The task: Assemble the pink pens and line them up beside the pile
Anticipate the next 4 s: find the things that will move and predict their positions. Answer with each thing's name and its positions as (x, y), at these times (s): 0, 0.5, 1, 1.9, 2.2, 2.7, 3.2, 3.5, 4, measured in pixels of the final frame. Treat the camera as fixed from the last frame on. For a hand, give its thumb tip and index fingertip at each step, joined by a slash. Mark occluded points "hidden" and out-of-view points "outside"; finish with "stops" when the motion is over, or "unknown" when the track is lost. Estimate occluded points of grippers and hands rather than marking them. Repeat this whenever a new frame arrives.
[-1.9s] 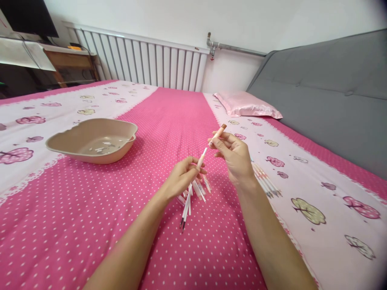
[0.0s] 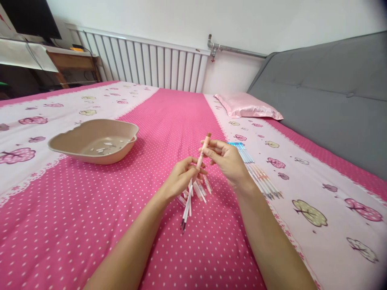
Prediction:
left hand: (200, 170)/(203, 167) (200, 170)/(204, 166) (200, 171)/(204, 166) (209, 171)/(206, 166) (208, 171)/(205, 166) (205, 170)/(206, 166) (206, 171)/(205, 166) (208, 171)/(207, 167) (203, 170)/(205, 165)

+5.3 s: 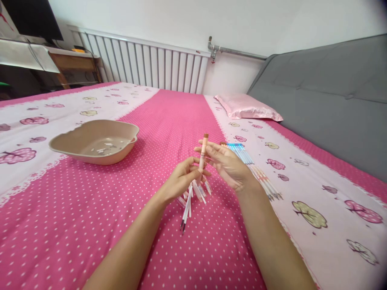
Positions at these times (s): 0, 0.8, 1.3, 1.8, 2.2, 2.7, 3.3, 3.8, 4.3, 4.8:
pink pen with brown end: (203, 156) (202, 157) (202, 159) (202, 161) (199, 163) (196, 162) (177, 152) (185, 155) (188, 155) (194, 159)
small brown pen end cap: hidden hidden hidden hidden hidden hidden (203, 166) (200, 170) (202, 152) (214, 139)
left hand: (205, 170)/(206, 167) (204, 168)/(206, 166) (202, 169)/(208, 170) (205, 166)/(210, 171) (207, 171)/(201, 174) (207, 170)/(196, 173) (185, 153)/(184, 154) (192, 159)/(190, 156) (195, 161)/(192, 157) (197, 164)/(196, 162)
right hand: (205, 147)/(199, 143) (202, 153)/(201, 145) (202, 154)/(196, 145) (201, 156)/(195, 149) (195, 159)/(193, 151) (192, 160)/(191, 151) (206, 166)/(200, 158) (203, 172)/(194, 171) (200, 156)/(201, 150) (218, 138)/(213, 130)

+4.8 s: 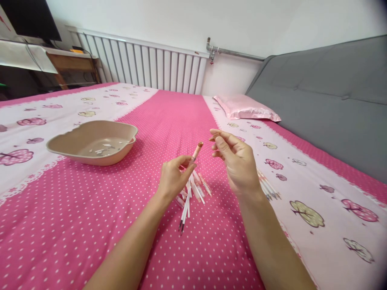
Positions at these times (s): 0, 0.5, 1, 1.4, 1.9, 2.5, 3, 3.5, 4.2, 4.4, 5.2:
pink pen with brown end: (193, 160) (195, 161) (194, 162) (195, 162) (196, 163) (194, 164) (195, 163) (192, 161) (173, 154) (172, 154) (212, 143)
small brown pen end cap: (212, 139) (208, 142) (206, 143) (205, 142) (206, 142) (206, 143) (205, 142) (203, 139) (166, 130) (164, 129) (210, 120)
left hand: (196, 165)/(195, 163) (196, 166)/(196, 165) (198, 166)/(197, 165) (199, 167)/(198, 165) (200, 168)/(199, 167) (201, 170)/(191, 171) (201, 170)/(191, 171) (201, 167)/(189, 169) (184, 156)/(174, 159) (184, 155)/(173, 159) (184, 153)/(176, 155)
right hand: (216, 138)/(211, 131) (211, 143)/(206, 133) (208, 147)/(200, 132) (207, 144)/(206, 140) (209, 143)/(206, 141) (208, 143)/(206, 143) (208, 143)/(206, 143) (206, 144)/(208, 138) (174, 172)/(182, 172) (175, 172)/(181, 173) (214, 156)/(214, 156)

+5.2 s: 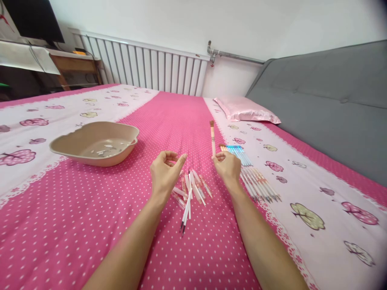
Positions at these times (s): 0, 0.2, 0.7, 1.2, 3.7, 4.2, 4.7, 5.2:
pink pen with brown end: (213, 145) (221, 147) (224, 152) (222, 153) stops
small brown pen end cap: (212, 122) (220, 128) (222, 137) (218, 143) (218, 146) stops
right hand: (215, 157)/(215, 158) (224, 159)/(223, 159) (226, 163)/(227, 163) (226, 163)/(226, 163) (192, 180)/(194, 179) (200, 175)/(198, 174) (188, 182)/(195, 181) (191, 180)/(188, 179)

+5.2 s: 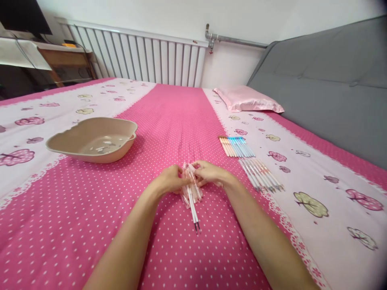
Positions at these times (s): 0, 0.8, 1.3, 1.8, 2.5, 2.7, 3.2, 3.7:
pink pen barrel section: hidden hidden hidden hidden (185, 178) (183, 173) (177, 164) hidden
left hand: (195, 180)/(185, 178) (195, 174)/(192, 174) (185, 165)/(177, 177) (179, 177)/(184, 177) (179, 169)/(186, 165) (185, 172)/(180, 179) (179, 171)/(176, 173) (190, 172)/(186, 175)
right hand: (192, 173)/(188, 173) (198, 162)/(195, 162) (202, 164)/(203, 167) (209, 169)/(205, 169) (207, 168)/(204, 169) (208, 168)/(204, 169) (207, 168)/(204, 166) (205, 176)/(198, 176)

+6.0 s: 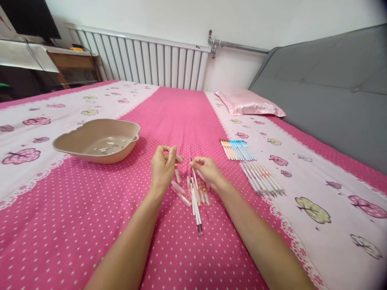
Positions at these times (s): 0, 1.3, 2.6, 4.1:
pink pen barrel section: (175, 156) (186, 160) (163, 171) (136, 238)
white pen refill: (195, 178) (203, 154) (157, 158) (121, 221)
left hand: (177, 145)/(173, 152) (195, 160)/(189, 161) (162, 166)/(165, 167) (125, 219)/(139, 227)
right hand: (190, 162)/(191, 165) (206, 154)/(196, 154) (214, 164)/(218, 154) (225, 220)/(229, 204)

